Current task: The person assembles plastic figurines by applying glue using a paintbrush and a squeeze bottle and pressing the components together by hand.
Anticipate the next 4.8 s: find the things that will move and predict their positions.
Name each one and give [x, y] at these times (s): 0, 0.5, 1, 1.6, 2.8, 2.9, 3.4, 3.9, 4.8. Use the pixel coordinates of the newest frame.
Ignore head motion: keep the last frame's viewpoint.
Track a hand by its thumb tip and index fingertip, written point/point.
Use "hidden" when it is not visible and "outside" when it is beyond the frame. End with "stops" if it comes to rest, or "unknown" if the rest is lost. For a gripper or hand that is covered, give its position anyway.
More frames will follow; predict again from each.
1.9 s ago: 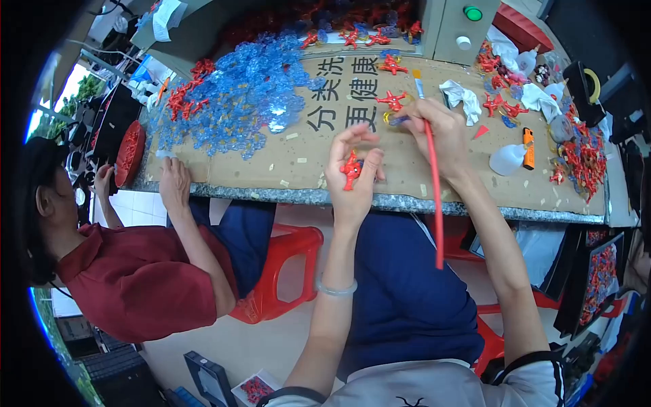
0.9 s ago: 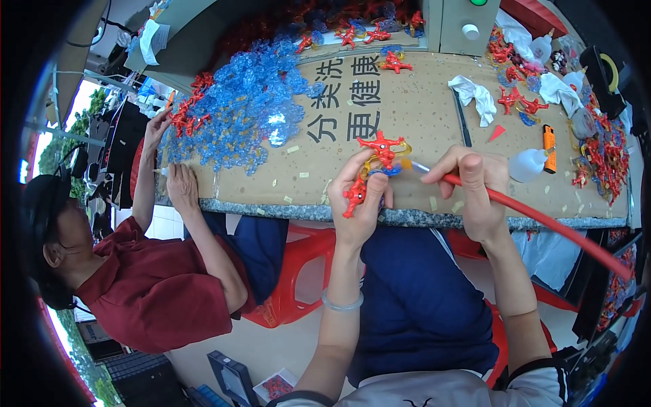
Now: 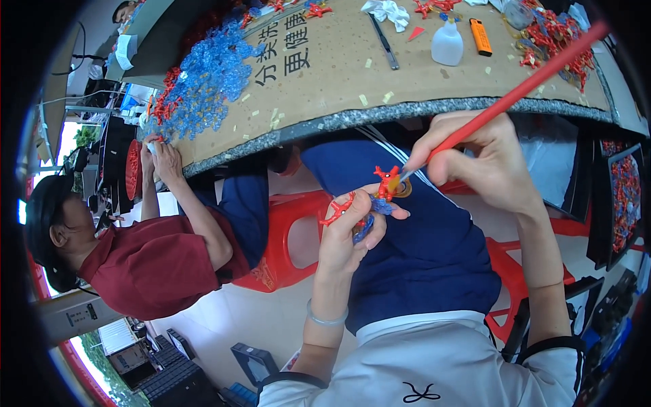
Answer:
red-handled paintbrush: [493, 112] [474, 86] [495, 88] [452, 184] [500, 146] [496, 169] [511, 138] [501, 108] [476, 200]
red figurine with blue base: [344, 212] [355, 212] [356, 215] [386, 215] [364, 220] [362, 220] [360, 222] [363, 224] [355, 221]
red figurine with blue base: [388, 186] [400, 192] [399, 183] [397, 161] [383, 174] [385, 172] [389, 181] [387, 181] [392, 184]
left hand: [357, 187]/[393, 184] [372, 188]/[402, 190] [383, 194]/[397, 182] [401, 192]/[387, 167] [397, 196]/[382, 174] [397, 196]/[383, 177] [394, 200]/[389, 193] [396, 200]/[388, 194] [376, 197]/[400, 188]
right hand: [425, 165]/[415, 165] [421, 144]/[417, 143] [443, 127]/[439, 133] [391, 163]/[408, 150] [419, 169]/[414, 164] [413, 188]/[415, 181] [426, 194]/[428, 187] [425, 168]/[421, 173] [413, 180]/[437, 182]

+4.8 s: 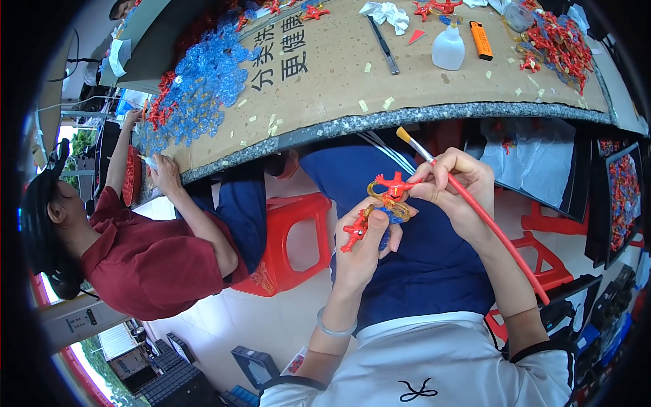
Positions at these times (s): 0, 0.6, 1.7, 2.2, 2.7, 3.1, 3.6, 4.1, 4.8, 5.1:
red-handled paintbrush: [477, 209] [493, 203] [470, 202] [477, 199] [486, 199] [483, 210] [485, 206] [487, 202] [489, 200] [501, 177]
red figurine with blue base: [357, 231] [353, 234] [354, 227] [357, 233] [372, 241] [363, 232] [366, 231] [370, 240] [369, 233] [351, 222]
red figurine with blue base: [394, 193] [382, 191] [390, 194] [392, 196] [403, 205] [401, 206] [399, 192] [402, 198] [406, 196] [383, 188]
left hand: [378, 207]/[401, 197] [380, 212]/[390, 193] [358, 200]/[401, 202] [377, 208]/[402, 200] [411, 225]/[405, 215] [370, 205]/[411, 205] [408, 216]/[393, 192] [411, 222]/[397, 195] [411, 219]/[401, 195] [360, 197]/[391, 184]
right hand: [414, 189]/[438, 191] [439, 211]/[422, 194] [402, 177]/[429, 165] [414, 179]/[440, 166] [407, 181]/[437, 180] [407, 184]/[437, 180] [413, 181]/[443, 175] [410, 174]/[443, 169] [415, 168]/[441, 168] [466, 157]/[431, 131]

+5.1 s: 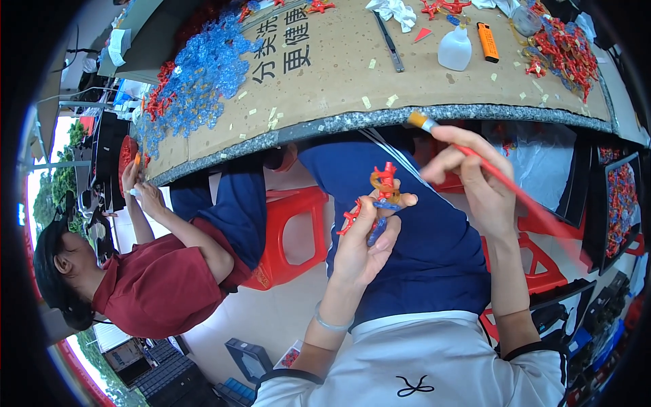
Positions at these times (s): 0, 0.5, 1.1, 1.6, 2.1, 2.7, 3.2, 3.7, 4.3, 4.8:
red-handled paintbrush: [506, 181] [499, 260] [511, 228] [489, 216] [485, 202] [485, 196] [488, 206] [465, 225] [536, 266] hidden
red figurine with blue base: [352, 219] [348, 220] [339, 221] [347, 220] [354, 219] [361, 225] [360, 218] [378, 215] [489, 228] hidden
red figurine with blue base: [386, 185] [375, 183] [367, 185] [366, 188] [387, 198] [401, 201] [402, 201] [398, 194] [497, 237] hidden
left hand: [361, 194]/[393, 182] [352, 193]/[384, 180] [338, 196]/[378, 180] [341, 196]/[378, 182] [361, 195]/[401, 206] [391, 200]/[401, 195] [376, 192]/[408, 194] [345, 185]/[414, 193] [482, 227]/[489, 229] [456, 202]/[461, 199]
right hand: [472, 159]/[436, 130] [408, 237]/[408, 209] [445, 250]/[422, 223] [445, 219]/[424, 200] [403, 187]/[423, 182] [406, 176]/[432, 179] [409, 176]/[436, 181] [411, 185]/[425, 183] [503, 231]/[516, 228] unknown

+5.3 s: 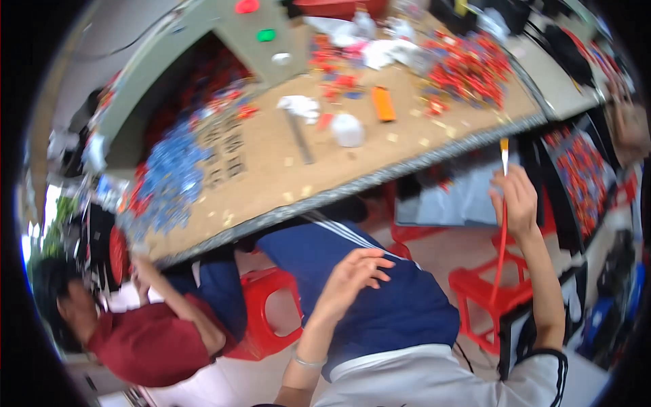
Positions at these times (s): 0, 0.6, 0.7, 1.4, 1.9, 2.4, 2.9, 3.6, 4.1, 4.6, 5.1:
red-handled paintbrush: [503, 219] [383, 99] [383, 99] [383, 99] [383, 99] [383, 99] [383, 99] [383, 99] [383, 99] [383, 99] [404, 106]
red figurine with blue base: hidden hidden hidden hidden hidden hidden hidden [417, 228] [245, 163] [234, 168] [251, 160]
red figurine with blue base: hidden hidden hidden hidden hidden hidden hidden hidden [258, 135] [252, 148] [252, 148]
left hand: [373, 265]/[382, 255] [309, 294]/[318, 282] [305, 296]/[313, 284] [285, 303]/[294, 292] [302, 237]/[313, 229] [299, 227]/[307, 218] [291, 240]/[298, 230] [295, 265]/[298, 250] [238, 244]/[238, 231] [233, 188]/[217, 171] [263, 167]/[235, 150]
right hand: [492, 184]/[497, 179] [427, 69]/[414, 64] [437, 77]/[426, 71] [457, 146]/[461, 139] [343, 79]/[338, 64] [328, 111]/[322, 97] [380, 126]/[372, 108] [435, 238]/[434, 215] [258, 171]/[262, 144] [329, 144]/[336, 140] [389, 76]/[394, 65]

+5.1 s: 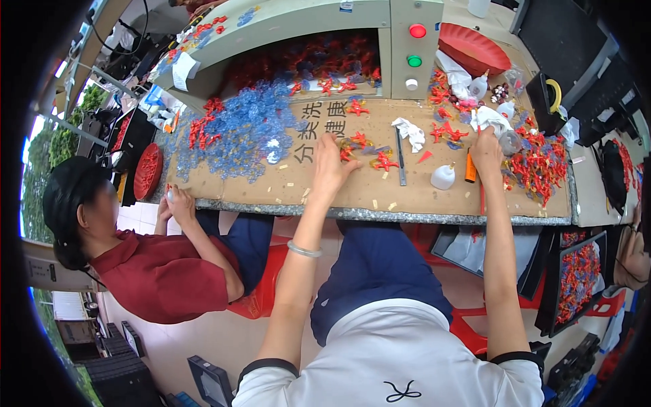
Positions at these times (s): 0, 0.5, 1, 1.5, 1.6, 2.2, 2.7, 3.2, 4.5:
red-handled paintbrush: [481, 168] [534, 181] [582, 149] [544, 130] [579, 147] [399, 193] [418, 210] [436, 201] [404, 199]
red figurine with blue base: [347, 153] [341, 151] [332, 164] [331, 171] [327, 174] [335, 218] [348, 218] [349, 210] [339, 203]
left hand: [355, 163]/[337, 138] [349, 156]/[338, 139] [340, 170]/[333, 158] [330, 173]/[328, 165] [331, 176]/[328, 166] [336, 227]/[341, 206] [345, 224]/[354, 210] [345, 218]/[356, 206] [334, 212]/[345, 204]
right hand: [481, 139]/[488, 131] [543, 144]/[535, 137] [551, 119]/[543, 112] [534, 123]/[537, 127] [555, 130]/[548, 125] [374, 201]/[367, 194] [372, 213]/[376, 218] [367, 215]/[371, 217] [374, 199]/[370, 199]

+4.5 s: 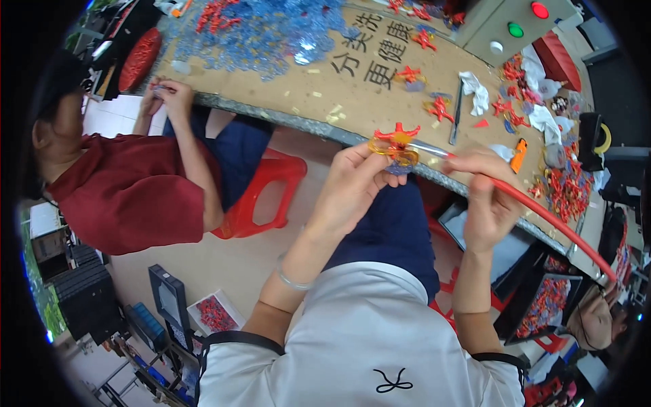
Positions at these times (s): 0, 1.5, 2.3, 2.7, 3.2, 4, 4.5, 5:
red-handled paintbrush: [514, 192] [467, 192] [474, 178] [512, 194] [487, 217] [511, 166] [495, 189] [451, 215]
red figurine with blue base: [397, 146] [399, 152] [403, 173] [386, 157] [376, 158] [386, 170] [386, 172] [392, 173]
left hand: [388, 155]/[404, 150] [393, 163]/[382, 131] [401, 193]/[391, 147] [403, 187]/[387, 134] [394, 182]/[374, 139] [384, 181]/[390, 171] [378, 178]/[394, 170] [385, 178]/[399, 163]
right hand: [473, 171]/[458, 165] [419, 146]/[445, 147] [410, 150]/[434, 152] [486, 186]/[463, 173] [420, 186]/[424, 176] [445, 167]/[438, 170] [446, 150]/[447, 148] [414, 181]/[429, 193]

